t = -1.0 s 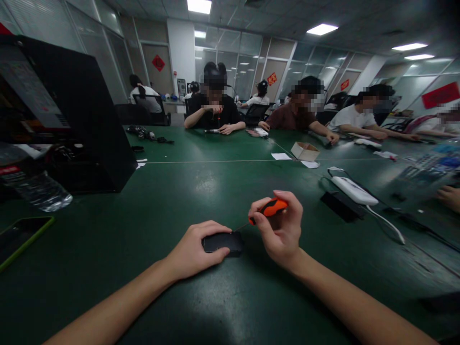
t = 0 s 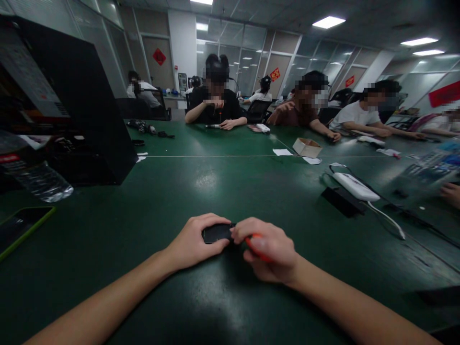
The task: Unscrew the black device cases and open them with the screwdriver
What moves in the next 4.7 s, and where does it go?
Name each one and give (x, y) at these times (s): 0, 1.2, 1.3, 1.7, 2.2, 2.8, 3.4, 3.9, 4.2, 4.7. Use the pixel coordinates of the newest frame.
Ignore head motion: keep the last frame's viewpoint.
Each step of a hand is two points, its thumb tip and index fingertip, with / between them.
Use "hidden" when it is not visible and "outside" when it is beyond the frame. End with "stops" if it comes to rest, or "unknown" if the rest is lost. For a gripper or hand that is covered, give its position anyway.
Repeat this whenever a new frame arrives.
orange and black screwdriver: (254, 245) (263, 197) (265, 198) (256, 207) (237, 195) (248, 187) (244, 196) (243, 198) (240, 199) (245, 214)
right hand: (242, 256)/(241, 246) (272, 190)/(271, 178) (274, 190)/(272, 182) (265, 185)/(250, 196) (234, 172)/(232, 190) (266, 164)/(242, 183) (260, 179)/(234, 190) (254, 177)/(242, 188) (248, 182)/(237, 193) (235, 212)/(235, 217)

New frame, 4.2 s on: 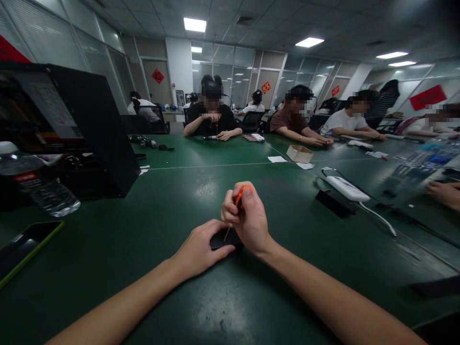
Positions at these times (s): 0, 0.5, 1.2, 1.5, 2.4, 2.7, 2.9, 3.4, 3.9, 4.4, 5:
orange and black screwdriver: (237, 203) (240, 216) (275, 215) (273, 211) (269, 213) (255, 219) (254, 218) (262, 215) (259, 213) (246, 216) (240, 228)
right hand: (243, 188)/(235, 198) (232, 213)/(234, 220) (279, 187)/(273, 204) (277, 187)/(272, 204) (275, 189)/(271, 205) (260, 194)/(257, 210) (257, 194)/(253, 202) (263, 191)/(265, 203) (262, 191)/(263, 202) (249, 204)/(252, 208) (243, 229)/(237, 225)

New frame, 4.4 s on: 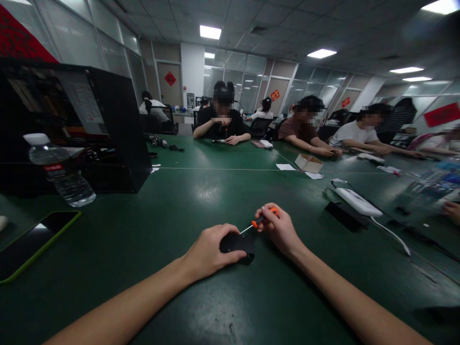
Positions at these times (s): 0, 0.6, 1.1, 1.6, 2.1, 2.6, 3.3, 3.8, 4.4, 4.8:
orange and black screwdriver: (259, 220) (254, 233) (256, 233) (258, 233) (259, 227) (261, 217) (268, 218) stops
black device case with green circuit board: (237, 247) (235, 246) (233, 247) (230, 246) (232, 244) (226, 245) (232, 242) (234, 243) (234, 243) (244, 250)
flat black case lid: (237, 243) (234, 243) (233, 243) (231, 242) (231, 240) (227, 241) (229, 239) (226, 241) (221, 225) (221, 213)
left hand: (244, 255)/(241, 236) (243, 255)/(240, 236) (241, 254)/(240, 235) (242, 253)/(241, 235) (238, 237)/(236, 213) (155, 142)/(179, 152) (228, 249)/(232, 237) (229, 249)/(240, 239) (233, 226)/(236, 229) (226, 204)/(222, 216)
right hand: (262, 208)/(263, 213) (254, 233)/(247, 228) (253, 236)/(246, 232) (251, 237)/(244, 235) (253, 230)/(254, 231) (255, 220)/(256, 221) (237, 256)/(238, 237) (240, 257)/(238, 236) (235, 258)/(234, 228) (250, 265)/(236, 244)

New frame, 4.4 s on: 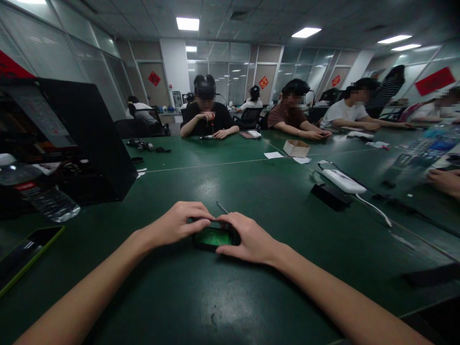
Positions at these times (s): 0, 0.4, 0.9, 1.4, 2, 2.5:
black device case with green circuit board: (216, 239) (222, 244) (360, 226) (366, 231) stops
flat black case lid: (205, 222) (206, 210) (221, 217) (219, 229) (367, 224) (363, 224)
left hand: (209, 223)/(214, 225) (202, 201)/(203, 214) (214, 217)/(222, 213) (224, 236)/(227, 232) (224, 234)/(228, 229) (225, 236)/(229, 234)
right hand: (215, 253)/(214, 224) (227, 258)/(213, 240) (356, 226)/(355, 215) (221, 230)/(215, 238) (377, 229)/(369, 221) (367, 229)/(362, 225)

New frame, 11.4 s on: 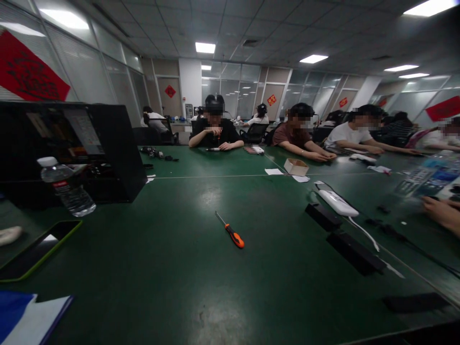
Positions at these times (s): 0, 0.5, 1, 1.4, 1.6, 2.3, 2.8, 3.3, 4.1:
orange and black screwdriver: (232, 234) (232, 234) (232, 234) (232, 234) (232, 234) (232, 234) (240, 215) (225, 199) (232, 201)
black device case: (323, 218) (323, 218) (323, 218) (323, 218) (303, 205) (213, 235) (216, 232) stops

